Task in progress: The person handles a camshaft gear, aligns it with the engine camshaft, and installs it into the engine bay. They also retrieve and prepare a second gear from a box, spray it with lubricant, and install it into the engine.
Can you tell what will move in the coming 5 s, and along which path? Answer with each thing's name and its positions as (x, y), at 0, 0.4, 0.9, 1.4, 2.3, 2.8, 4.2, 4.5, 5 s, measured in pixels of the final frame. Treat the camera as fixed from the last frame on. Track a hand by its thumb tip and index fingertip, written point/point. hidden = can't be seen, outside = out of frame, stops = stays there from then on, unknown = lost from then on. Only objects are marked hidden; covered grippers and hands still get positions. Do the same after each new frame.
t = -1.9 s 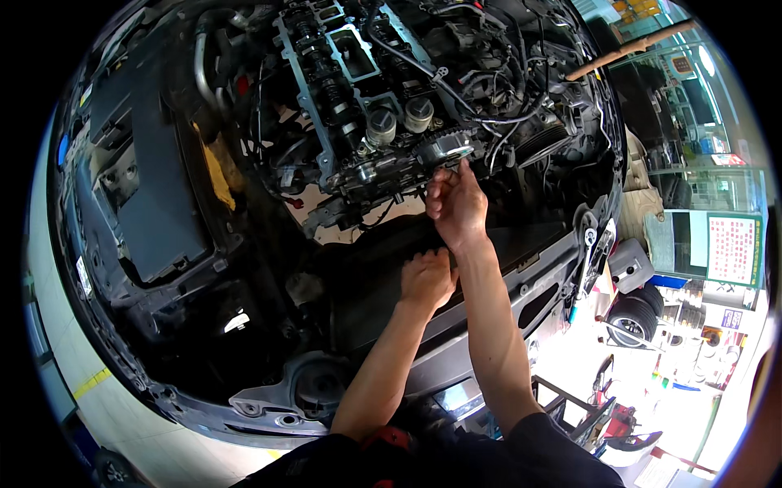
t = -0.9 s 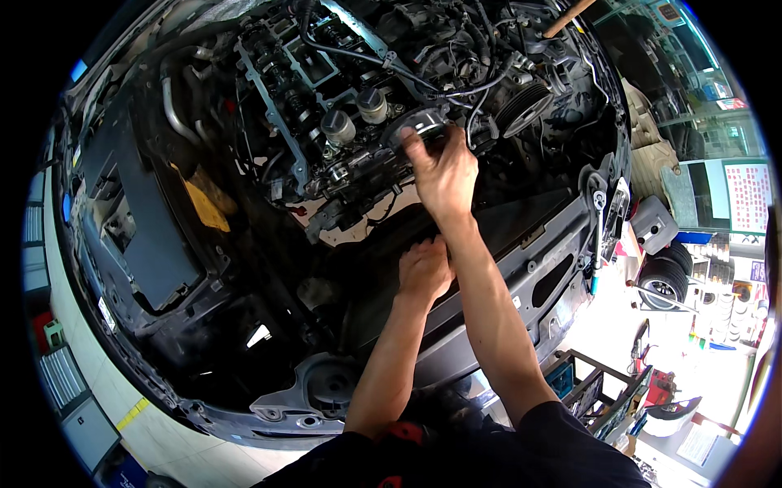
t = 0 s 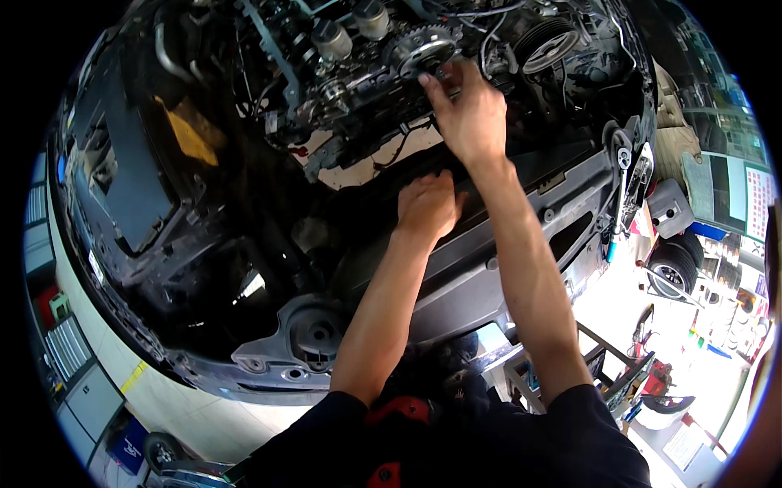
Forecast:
left hand: (460, 196)/(443, 188) (462, 192)/(443, 185) (464, 194)/(444, 184) (463, 194)/(441, 186) (463, 192)/(443, 183) (463, 192)/(443, 186) (464, 193)/(445, 183) (467, 194)/(447, 184) (424, 156)/(403, 141)
right hand: (420, 80)/(450, 73) (435, 52)/(424, 75) (453, 54)/(422, 76) (442, 58)/(425, 80) (441, 58)/(428, 75) (433, 60)/(427, 78) (440, 59)/(426, 74) (434, 56)/(427, 72) (583, 314)/(574, 308)

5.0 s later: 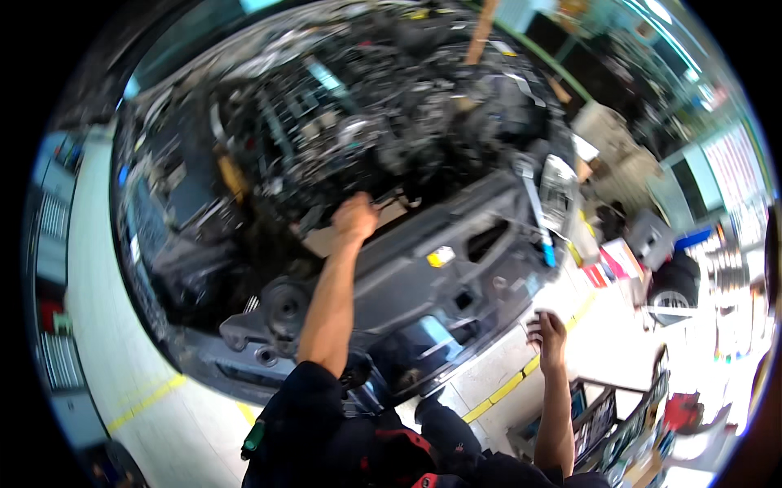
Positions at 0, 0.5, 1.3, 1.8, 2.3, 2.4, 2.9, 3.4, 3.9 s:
small brown cardboard parts box: hidden (654, 409) (654, 409) (654, 409) (654, 409) (654, 409) (653, 409) (684, 367) (689, 360)
new silver camshaft gear: hidden hidden (657, 424) (657, 424) (657, 424) (657, 424) (650, 424) (683, 419) (683, 417)
left hand: (376, 207)/(364, 201) (461, 358)/(460, 351) (572, 330)/(565, 327) (660, 361)/(657, 357) (664, 386)/(670, 381) (658, 398)/(669, 396) (649, 408)/(659, 407) (688, 366)/(687, 356) (691, 358)/(693, 344)
right hand: (537, 316)/(530, 317) (488, 483)/(482, 483) (632, 430)/(630, 430) (648, 417)/(640, 416) (649, 424)/(654, 429) (648, 425)/(658, 426) (643, 428)/(650, 424) (680, 425)/(678, 423) (681, 423)/(679, 419)

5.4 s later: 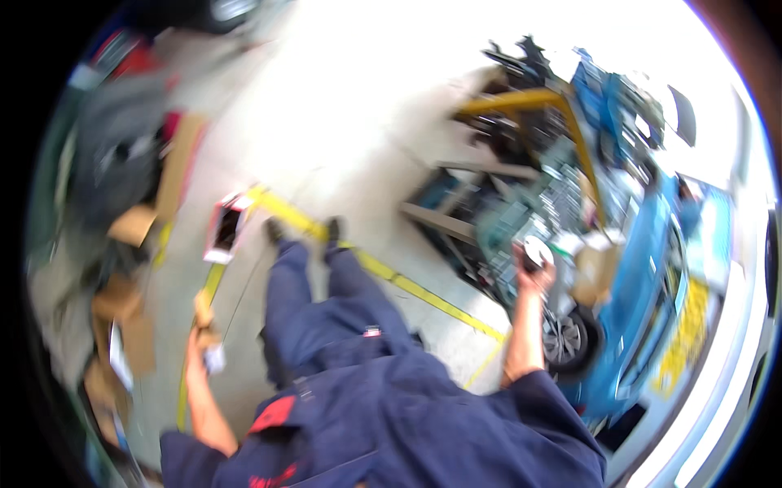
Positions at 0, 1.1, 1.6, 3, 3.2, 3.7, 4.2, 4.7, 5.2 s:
small brown cardboard parts box: (208, 329) (174, 353) (92, 359) hidden hidden hidden hidden hidden hidden
old dark oily camshaft gear: hidden hidden hidden hidden hidden hidden hidden (225, 245) (215, 263)
red and white cardboard box: (227, 228) (227, 228) (227, 228) (220, 238) (221, 240) (220, 240) (222, 244) (221, 241) (222, 236)
left hand: (192, 329)/(203, 326) (165, 364)/(169, 372) (86, 369)/(87, 380) (212, 267)/(207, 265) (213, 267)/(209, 264) (213, 267)/(208, 263) (214, 268)/(209, 266) (210, 259)/(215, 262) (203, 256)/(218, 249)
right hand: (537, 256)/(526, 243) (493, 229)/(491, 228) (498, 264)/(502, 259) (222, 240)/(228, 235) (229, 242)/(235, 241) (234, 243)/(233, 238) (236, 241)/(231, 233) (229, 245)/(226, 231) (223, 264)/(217, 253)

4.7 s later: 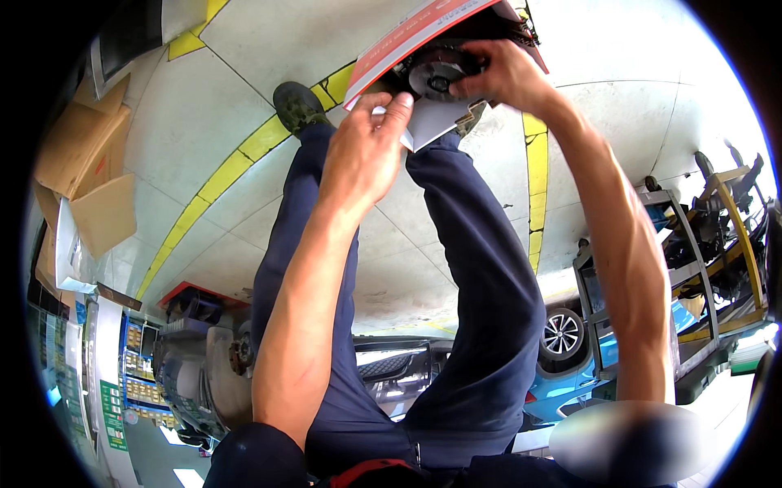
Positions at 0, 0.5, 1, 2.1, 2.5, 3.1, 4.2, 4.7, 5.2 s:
old dark oily camshaft gear: (437, 76) (454, 147) (453, 155) (438, 146) (448, 137) (473, 157) (431, 128) (426, 129) (502, 267)
dark camshaft bolt: hidden hidden hidden hidden hidden (418, 134) (371, 112) (365, 116) outside
left hand: (408, 100)/(391, 101) (421, 98)/(475, 109) (431, 110)/(460, 119) (410, 99)/(457, 112) (446, 118)/(460, 107) (469, 192)/(461, 101) (456, 157)/(417, 77) (452, 155)/(410, 81) (387, 307)/(521, 166)
right hand: (456, 87)/(457, 49) (510, 198)/(521, 159) (459, 168)/(485, 125) (493, 147)/(490, 119) (519, 118)/(482, 101) (524, 97)/(441, 70) (488, 103)/(430, 96) (491, 98)/(427, 93) (601, 292)/(597, 245)

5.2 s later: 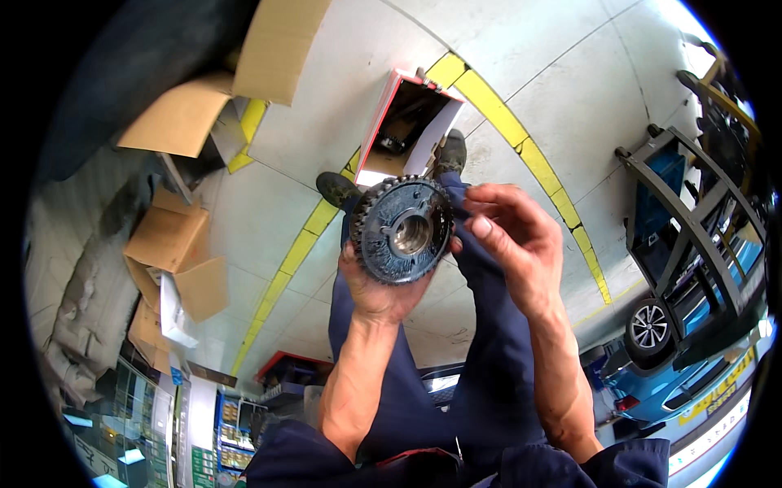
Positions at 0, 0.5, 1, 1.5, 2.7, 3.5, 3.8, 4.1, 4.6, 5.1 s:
old dark oily camshaft gear: (403, 229) hidden hidden hidden hidden hidden hidden outside (403, 168) (393, 137)

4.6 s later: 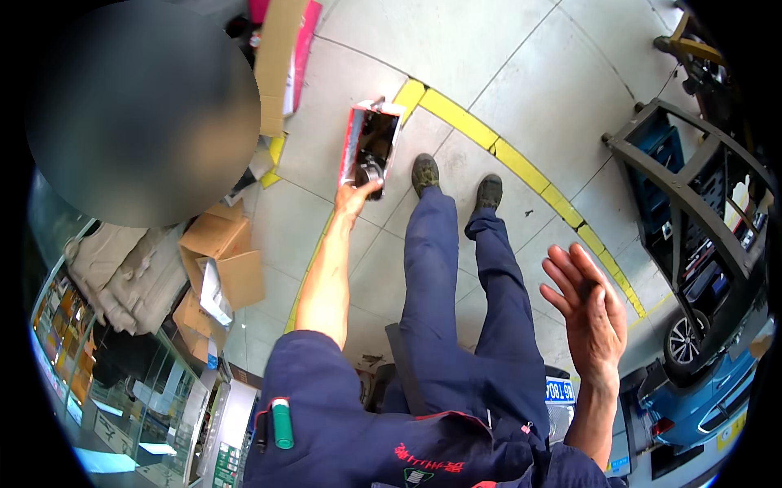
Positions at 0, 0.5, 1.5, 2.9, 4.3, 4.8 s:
new silver camshaft gear: hidden hidden hidden (757, 270) (761, 288) (755, 279)
old dark oily camshaft gear: (370, 174) (373, 155) hidden hidden hidden hidden
thin metal washer: hidden hidden (747, 299) (743, 317) stops
left hand: (382, 184)/(366, 178) (383, 156)/(365, 157) (750, 308)/(751, 280) (749, 264)/(755, 228) (751, 274)/(761, 259) (748, 270)/(754, 237)
right hand: (605, 287)/(574, 245) (574, 287)/(546, 257) (707, 407)/(715, 373) (746, 321)/(745, 303) (745, 318)/(747, 301) (746, 319)/(745, 310)

